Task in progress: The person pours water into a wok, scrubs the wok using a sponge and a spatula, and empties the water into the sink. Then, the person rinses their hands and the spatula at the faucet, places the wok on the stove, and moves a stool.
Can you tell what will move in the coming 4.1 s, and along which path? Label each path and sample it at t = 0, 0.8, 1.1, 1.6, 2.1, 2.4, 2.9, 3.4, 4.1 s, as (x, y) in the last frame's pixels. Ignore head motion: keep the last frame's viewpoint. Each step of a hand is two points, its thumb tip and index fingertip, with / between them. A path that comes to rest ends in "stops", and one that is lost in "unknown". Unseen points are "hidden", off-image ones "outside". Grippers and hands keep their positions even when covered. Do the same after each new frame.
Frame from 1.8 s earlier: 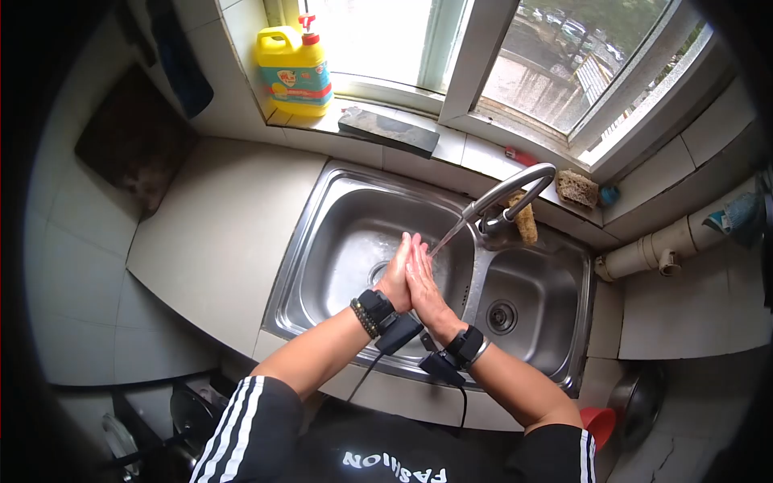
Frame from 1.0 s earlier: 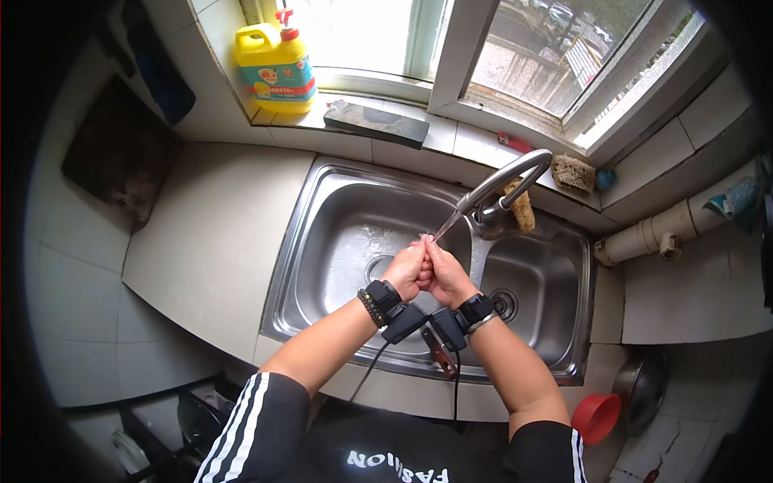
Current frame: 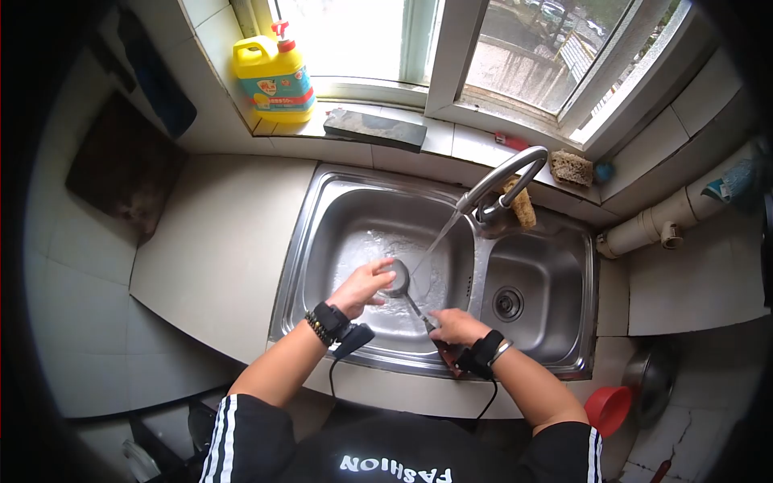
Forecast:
metal spatula with red-brown handle: (419, 312) (398, 329) (405, 321) (403, 323) (408, 339) (390, 329) (425, 435) outside hidden
left hand: (397, 274)/(393, 262) (389, 322)/(393, 325) (404, 314)/(419, 333) (404, 342)/(408, 336) (372, 374)/(369, 360) (352, 362)/(343, 346) (388, 373)/(382, 347) outside outside
right hand: (432, 332)/(431, 312) (407, 334)/(407, 331) (399, 330)/(399, 332) (451, 295)/(458, 263) (475, 230)/(476, 220) (457, 335)/(458, 322) (374, 434)/(377, 418) outside unknown

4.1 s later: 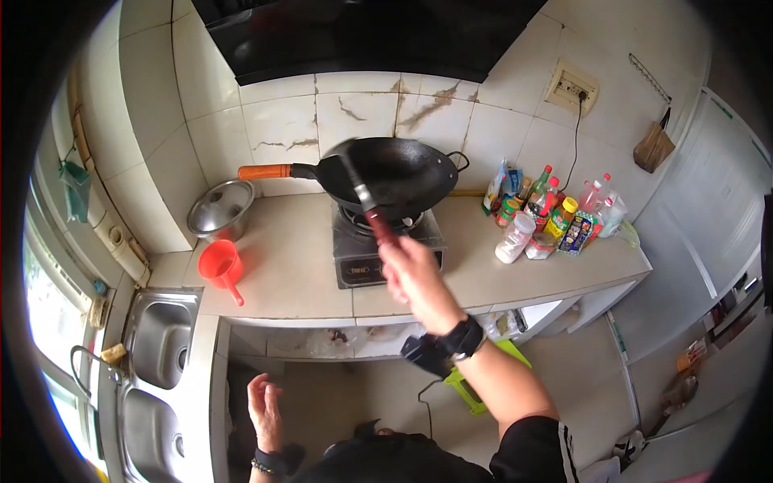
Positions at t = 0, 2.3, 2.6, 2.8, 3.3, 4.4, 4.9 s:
metal spatula with red-brown handle: (361, 191) (386, 208) stops

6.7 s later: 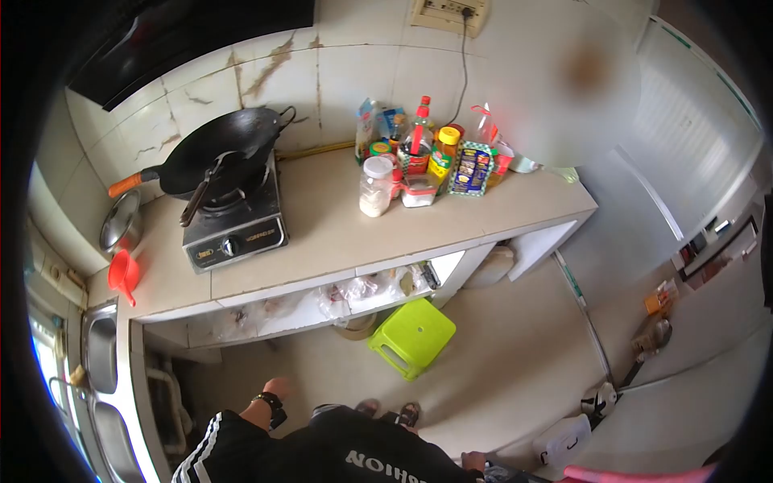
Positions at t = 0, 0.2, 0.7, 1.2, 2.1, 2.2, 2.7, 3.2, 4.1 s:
lime green plastic stool: (413, 337) (413, 337) (413, 337) (413, 337) (413, 337) (413, 337) (413, 337) (414, 338) (486, 402)
left hand: (292, 389)/(288, 382) (291, 403)/(285, 398) (332, 392)/(309, 374) (322, 388)/(308, 378) (335, 365)/(329, 357) (335, 367)/(330, 359) (317, 408)/(310, 402) (339, 423)/(330, 421) (342, 395)/(339, 389)
right hand: (462, 453)/(466, 458) (478, 428)/(482, 431) (491, 404)/(499, 394) (495, 401)/(498, 395) (491, 414)/(493, 409) (487, 404)/(489, 399) (429, 353)/(431, 343) (414, 341)/(414, 337) (492, 406)/(494, 406)

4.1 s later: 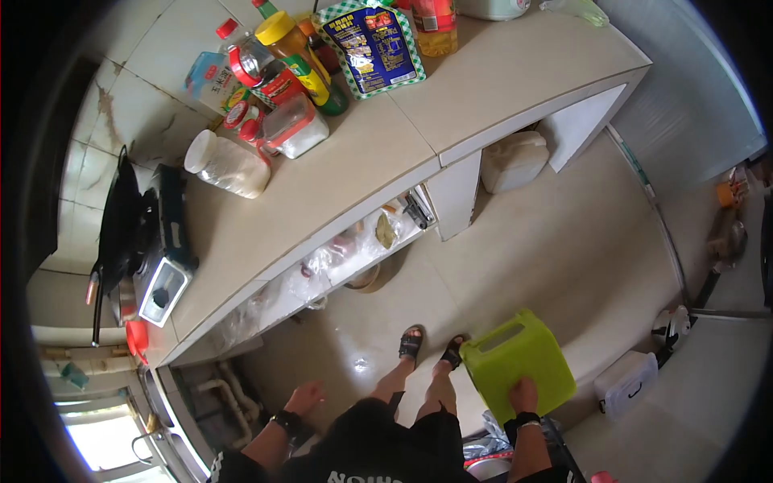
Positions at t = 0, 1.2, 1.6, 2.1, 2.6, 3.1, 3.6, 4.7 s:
lime green plastic stool: (517, 368) (517, 379) (473, 371) (464, 358) (491, 374) (476, 379) (476, 377) (496, 387)
left hand: (322, 395)/(322, 385) (297, 432)/(295, 426) (312, 469)/(310, 466) (330, 482)/(326, 478) outside/(332, 482) outside/(329, 480) outside/(324, 482) (316, 461)/(301, 456)
right hand: (516, 387)/(518, 386) (517, 408)/(523, 401) (458, 397)/(463, 390) (474, 396)/(476, 387) (495, 412)/(497, 404) (481, 422)/(485, 412) (481, 417)/(485, 409) (491, 419)/(498, 413)

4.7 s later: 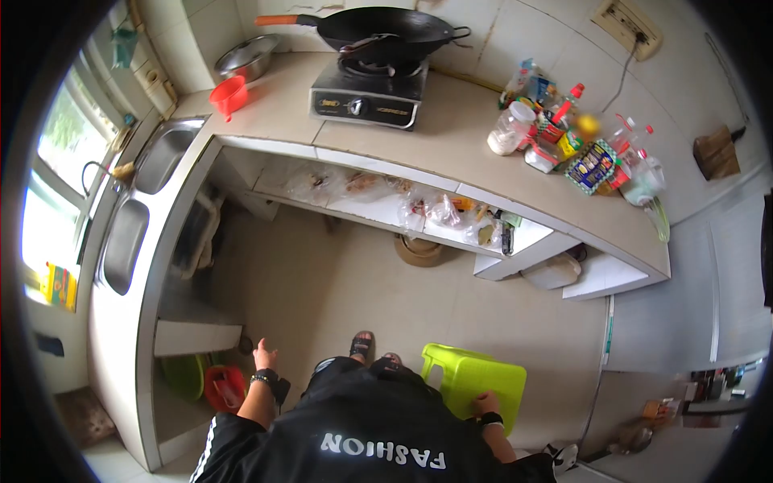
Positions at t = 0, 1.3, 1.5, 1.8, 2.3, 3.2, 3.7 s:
lime green plastic stool: (476, 385) (479, 431) (468, 440) (437, 433) (362, 358) (331, 302) (337, 319)
left hand: (275, 353)/(261, 338) (519, 292)/(528, 289) (538, 303)/(545, 304) (562, 321)/(566, 328) (539, 304)/(539, 307) (523, 336)/(523, 347) (535, 348)/(536, 359)
right hand: (472, 401)/(479, 399) (478, 426)/(479, 425) (467, 435)/(468, 435) (438, 422)/(440, 426) (370, 353)/(362, 356) (335, 298)/(331, 299) (339, 315)/(339, 317)

